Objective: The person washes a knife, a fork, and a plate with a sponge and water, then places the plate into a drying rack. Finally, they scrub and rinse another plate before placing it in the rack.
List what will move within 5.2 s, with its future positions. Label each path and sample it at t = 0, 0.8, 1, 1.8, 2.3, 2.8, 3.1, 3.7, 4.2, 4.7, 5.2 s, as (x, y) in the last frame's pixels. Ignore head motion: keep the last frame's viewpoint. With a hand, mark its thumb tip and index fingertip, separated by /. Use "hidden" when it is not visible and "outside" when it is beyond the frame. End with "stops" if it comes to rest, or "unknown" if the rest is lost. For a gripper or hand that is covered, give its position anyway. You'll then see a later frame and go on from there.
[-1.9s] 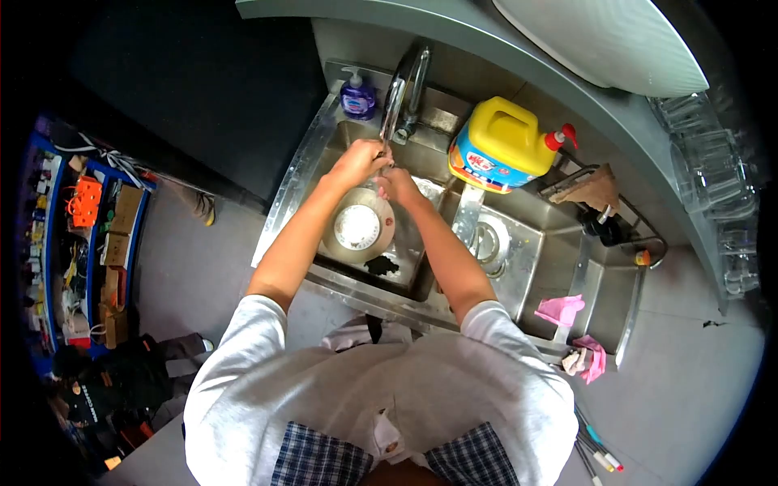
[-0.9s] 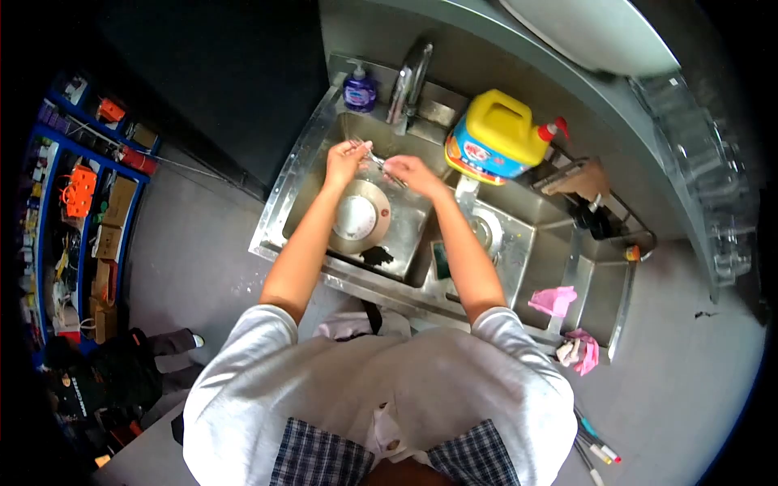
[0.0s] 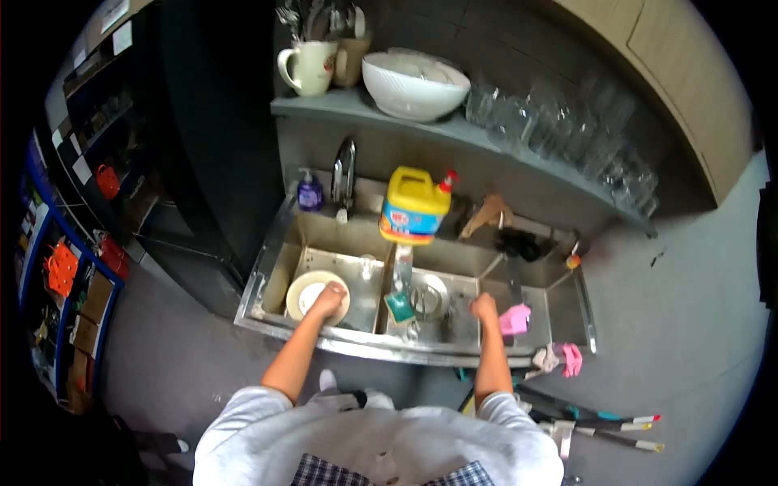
small white plate: (312, 296) (312, 296) (312, 296) (312, 296) (312, 296) (312, 296) (312, 296) (324, 286) (322, 255) (332, 255) (329, 255)
green and yellow sponge: (400, 306) (400, 306) (400, 306) (400, 306) (400, 306) (396, 300) (396, 300) (398, 299) (395, 282) (350, 248) (362, 218)
metal fork: hidden (389, 221) (426, 74) (372, 32) hidden hidden hidden hidden hidden hidden hidden
left hand: (345, 291)/(344, 289) (386, 246)/(384, 250) (363, 262)/(361, 264) (293, 292)/(297, 290) (291, 310)/(293, 303) (301, 308)/(297, 301) (305, 297)/(298, 295) (315, 290)/(311, 286) (310, 256)/(305, 250) (315, 249)/(329, 250) unknown
right hand: (473, 300)/(475, 301) (401, 196)/(399, 195) (427, 84)/(425, 81) (370, 13)/(380, 7) (403, 223)/(401, 219) (393, 308)/(405, 285) (393, 306)/(404, 280) (393, 301)/(405, 280) (389, 282)/(402, 267) (350, 254)/(356, 234) (355, 221)/(362, 206)

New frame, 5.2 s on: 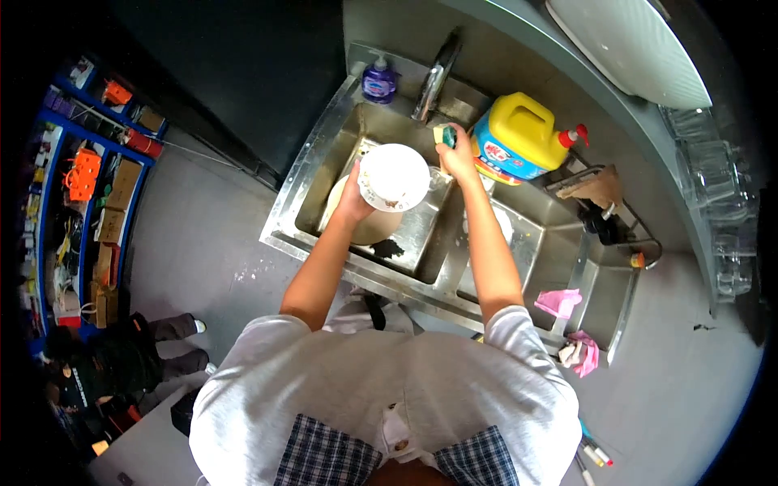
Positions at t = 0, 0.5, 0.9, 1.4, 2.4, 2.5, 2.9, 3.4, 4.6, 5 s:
small white plate: (392, 183) (388, 183) (412, 176) (411, 173) (407, 174) (406, 174) (396, 165) (390, 164) (403, 173) (400, 182)
green and yellow sponge: (446, 137) (421, 126) (422, 130) (443, 140) (421, 124) (420, 125) (426, 122) (425, 125) (416, 156) (401, 176)
right hand: (438, 144)/(451, 124) (415, 125)/(421, 105) (416, 134)/(420, 112) (438, 143)/(445, 119) (421, 130)/(421, 115) (420, 130)/(421, 118) (430, 111)/(431, 112) (430, 115)/(431, 114) (413, 175)/(410, 160) (411, 191)/(407, 174)

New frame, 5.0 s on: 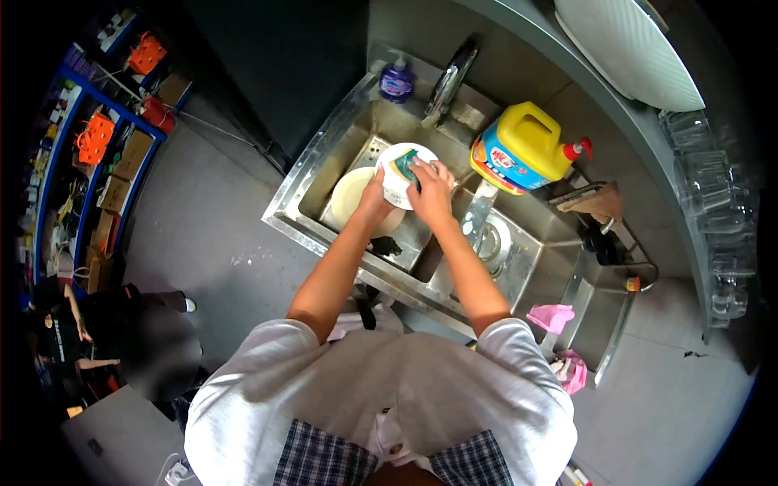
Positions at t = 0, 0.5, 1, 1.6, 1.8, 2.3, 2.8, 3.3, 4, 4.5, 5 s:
small white plate: (406, 175) (386, 167) (415, 175) (416, 194) (406, 205) (409, 194) (394, 189) (394, 174) (418, 189) (413, 188) (397, 184)
green and yellow sponge: (407, 166) (397, 161) (395, 175) (389, 211) (410, 184) (385, 192) (395, 157) (403, 156) (402, 174) hidden hidden
left hand: (379, 165)/(401, 164) (352, 145)/(396, 144) (377, 152)/(411, 152) (374, 175)/(410, 171) (379, 180)/(413, 174) (365, 174)/(399, 166) (357, 170)/(395, 157) (369, 160)/(401, 152) (386, 170)/(416, 166) (369, 166)/(405, 160) (355, 170)/(388, 157)
right hand: (416, 185)/(414, 167) (396, 176)/(405, 160) (395, 181)/(399, 155) (395, 221)/(389, 195) (408, 196)/(408, 170) (385, 205)/(379, 178) (388, 173)/(388, 147) (401, 169)/(405, 148) (398, 178)/(407, 176) (384, 186)/(390, 159) (377, 192)/(374, 168)

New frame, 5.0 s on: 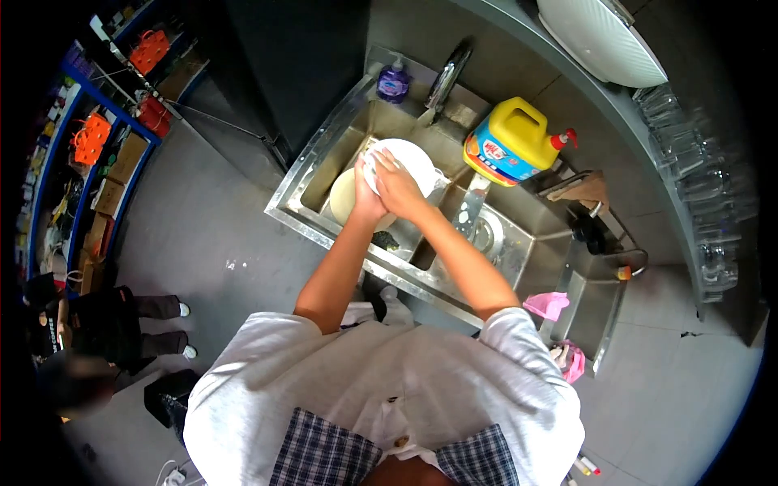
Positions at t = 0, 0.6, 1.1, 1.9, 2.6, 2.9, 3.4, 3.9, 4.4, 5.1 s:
small white plate: (400, 170) (380, 181) (406, 202) (412, 164) (412, 164) (414, 168) (396, 173) (396, 169) (406, 174) (406, 168)
green and yellow sponge: hidden hidden hidden (411, 170) (400, 165) (427, 164) (462, 221) (463, 205) (432, 144) (403, 149)
left hand: (361, 156)/(392, 146) (344, 171)/(377, 161) (359, 187)/(394, 178) (377, 147)/(409, 144) (378, 143)/(409, 146) (393, 158)/(412, 154) (383, 173)/(386, 169) (391, 175)/(397, 175) (407, 179)/(417, 184) (391, 149)/(406, 149)
right hand: (382, 176)/(380, 154) (380, 187)/(372, 168) (388, 200)/(382, 177) (414, 186)/(407, 167) (406, 180)/(401, 160) (429, 182)/(425, 166) (444, 228)/(460, 211) (455, 208)/(470, 194) (429, 144)/(428, 138) (402, 161)/(409, 140)

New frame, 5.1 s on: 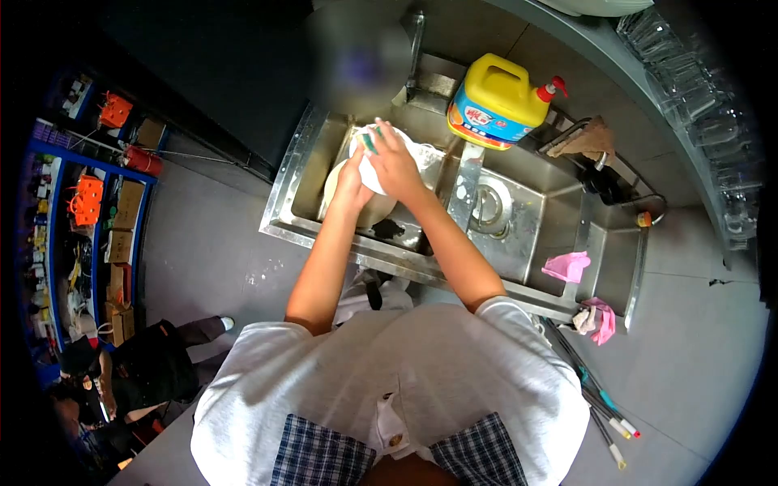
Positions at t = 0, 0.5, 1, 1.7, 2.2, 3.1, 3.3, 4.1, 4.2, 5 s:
small white plate: (381, 159) (368, 148) (372, 133) (384, 146) (389, 157) (382, 145) (381, 145) (394, 140) stops
green and yellow sponge: (370, 142) (370, 153) (360, 119) (391, 150) (383, 156) (456, 200) (465, 206) stops
left hand: (359, 144)/(377, 139) (339, 136)/(367, 131) (332, 124)/(366, 113) (351, 136)/(374, 130) (357, 145)/(379, 139) (372, 144)/(372, 139) (371, 142)/(373, 138) (381, 131)/(384, 132) (380, 134)/(381, 132) (385, 134)/(376, 114)
right hand: (371, 155)/(374, 131) (380, 158)/(379, 136) (363, 133)/(365, 109) (395, 158)/(396, 135) (399, 162)/(398, 144) (399, 96)/(401, 91) (402, 114)/(411, 110) (382, 160)/(391, 137) (402, 150)/(420, 137) (395, 135)/(395, 139)

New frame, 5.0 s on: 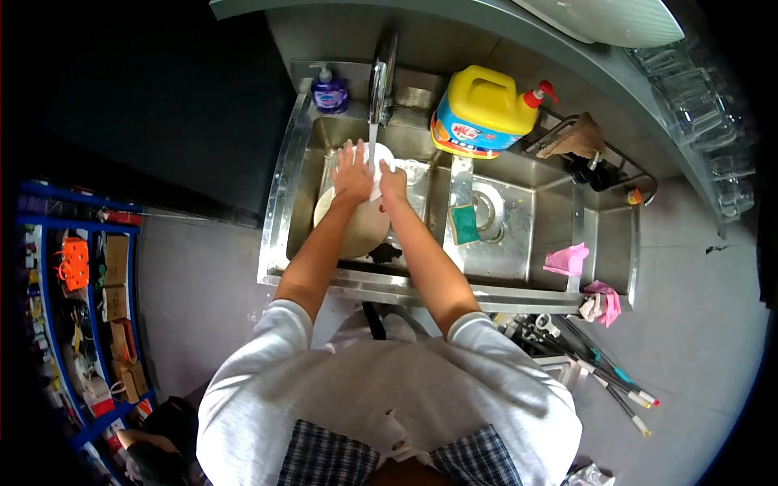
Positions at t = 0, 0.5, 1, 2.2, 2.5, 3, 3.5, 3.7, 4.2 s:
small white plate: (376, 170) (353, 176) (362, 159) (362, 202) (363, 202) (404, 195) (404, 206) (372, 193) (381, 200)
black glass cabinet door: hidden hidden hidden hidden hidden (115, 199) (104, 200) (101, 199) (84, 202)
left hand: (372, 164)/(358, 143) (341, 178)/(343, 178) (348, 163)/(347, 161) (355, 197)/(355, 187) (343, 199)/(338, 190) (305, 233)/(292, 221) (237, 240)/(225, 227) (226, 244)/(211, 223) (224, 240)/(208, 226)
right hand: (382, 163)/(382, 166) (367, 156)/(366, 142) (378, 151)/(377, 153) (377, 143)/(379, 130) (375, 201)/(369, 189) (411, 196)/(420, 191) (401, 197)/(411, 188) (376, 194)/(384, 191) (395, 197)/(402, 185)

